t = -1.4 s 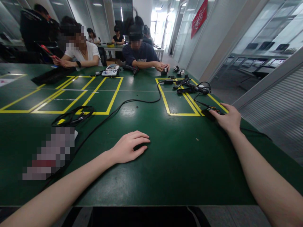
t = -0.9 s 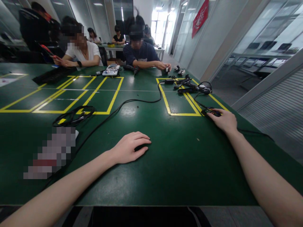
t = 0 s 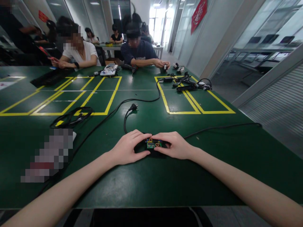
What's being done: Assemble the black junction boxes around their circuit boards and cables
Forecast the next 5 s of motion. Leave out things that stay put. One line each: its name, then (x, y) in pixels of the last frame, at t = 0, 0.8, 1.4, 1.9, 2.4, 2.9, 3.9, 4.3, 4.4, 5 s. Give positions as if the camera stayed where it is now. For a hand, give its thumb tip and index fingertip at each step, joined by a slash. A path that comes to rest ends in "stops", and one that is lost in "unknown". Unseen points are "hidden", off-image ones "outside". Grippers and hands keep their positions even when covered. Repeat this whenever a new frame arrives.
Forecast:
green circuit board with black cables: (153, 144) (153, 139) (152, 139) (151, 136) (150, 133) (150, 133) (150, 132) (150, 132) (150, 132) (152, 138)
black junction box base: (155, 153) (151, 142) stops
black junction box lid: (150, 134) (150, 124) stops
left hand: (149, 152)/(153, 137) (148, 152)/(152, 131) (142, 140)/(148, 135) (142, 136)/(145, 134) (140, 133)/(144, 128) (140, 133)/(143, 127) (140, 132)/(143, 126) (140, 132)/(142, 130) (140, 131)/(141, 131) (140, 137)/(142, 137)
right hand: (154, 149)/(149, 141) (154, 143)/(149, 136) (154, 143)/(149, 134) (154, 141)/(149, 132) (155, 140)/(152, 130) (157, 140)/(153, 129) (158, 145)/(159, 145) (163, 132)/(162, 133) (163, 131)/(164, 132) (167, 136)/(166, 138)

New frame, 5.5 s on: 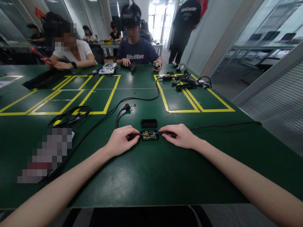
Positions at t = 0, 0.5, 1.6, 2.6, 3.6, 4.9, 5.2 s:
black junction box lid: (149, 123) (149, 123) (150, 126) (150, 126) (150, 129) (149, 133) (150, 133)
left hand: (138, 136)/(139, 137) (138, 136)/(142, 135) (142, 141)/(145, 131) (142, 141)/(146, 132) (142, 141)/(145, 136) (142, 141)/(139, 138) (142, 142)/(140, 135)
right hand: (163, 135)/(159, 134) (162, 135)/(156, 135) (158, 129)/(155, 131) (157, 129)/(152, 122) (158, 126)/(154, 129) (158, 132)/(155, 132) (158, 133)/(157, 133)

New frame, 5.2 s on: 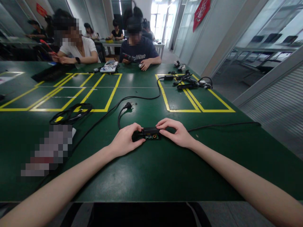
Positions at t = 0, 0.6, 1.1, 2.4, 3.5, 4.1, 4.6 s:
black junction box lid: (151, 131) (150, 131) (150, 133) (152, 137) (149, 137) stops
left hand: (143, 140)/(141, 133) (142, 140)/(141, 133) (143, 140)/(145, 133) (149, 144)/(143, 141) (147, 145)/(145, 137) (150, 146)/(145, 140) (151, 145)/(146, 139)
right hand: (159, 131)/(158, 131) (158, 135)/(158, 135) (158, 139)/(158, 137) (153, 144)/(154, 138) (156, 140)/(153, 135) (155, 143)/(153, 138) (153, 146)/(144, 138)

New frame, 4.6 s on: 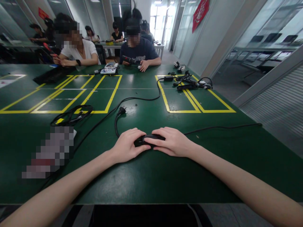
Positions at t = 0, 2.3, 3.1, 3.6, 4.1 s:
green circuit board with black cables: hidden hidden (216, 107) (210, 109) (154, 144)
black junction box base: (149, 143) (212, 109) (214, 110) (208, 113) (155, 150)
black junction box lid: (149, 138) (212, 105) (205, 107) (201, 108) hidden
left hand: (151, 146)/(146, 140) (144, 141)/(150, 135) (144, 142)/(150, 137) (145, 142)/(150, 138) (149, 148)/(152, 138)
right hand: (154, 148)/(144, 139) (213, 106)/(216, 103) (210, 108)/(221, 100) (202, 111)/(205, 109) (155, 149)/(150, 142)

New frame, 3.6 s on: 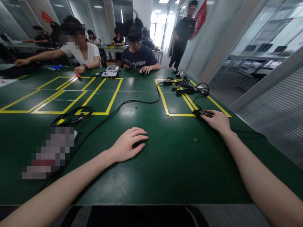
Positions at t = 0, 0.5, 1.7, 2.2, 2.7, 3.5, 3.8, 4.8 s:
green circuit board with black cables: (206, 113) (154, 145) (150, 142) (151, 137) (153, 134) (151, 136) (151, 135) (152, 145)
black junction box base: (205, 117) (155, 151) (153, 146) stops
black junction box lid: (198, 112) hidden (152, 127) stops
left hand: (144, 144)/(150, 140) (149, 150)/(151, 140) (142, 141)/(145, 139) (142, 144)/(139, 128) unknown
right hand: (200, 114)/(202, 113) (154, 151)/(149, 144) (155, 146)/(150, 139) (154, 140)/(152, 134) (155, 138)/(153, 133) (154, 140)/(151, 131) (161, 137)/(160, 133) (163, 142)/(166, 145)

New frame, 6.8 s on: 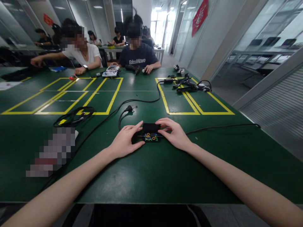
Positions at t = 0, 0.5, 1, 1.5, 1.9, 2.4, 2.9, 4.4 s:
black junction box lid: (151, 127) (151, 128) (151, 133) (151, 135) (150, 137) (150, 139) (149, 136) (146, 136)
left hand: (142, 142)/(146, 121) (142, 142)/(145, 123) (142, 142)/(144, 132) (143, 141)/(149, 133) (146, 144)/(147, 135) (149, 145)/(150, 135) (149, 144)/(150, 130) (149, 140)/(144, 142)
right hand: (159, 131)/(154, 126) (158, 131)/(152, 125) (159, 127)/(153, 126) (157, 137)/(153, 133) (154, 141)/(150, 135) (154, 144)/(148, 137) (160, 140)/(150, 136) (152, 146)/(143, 137)

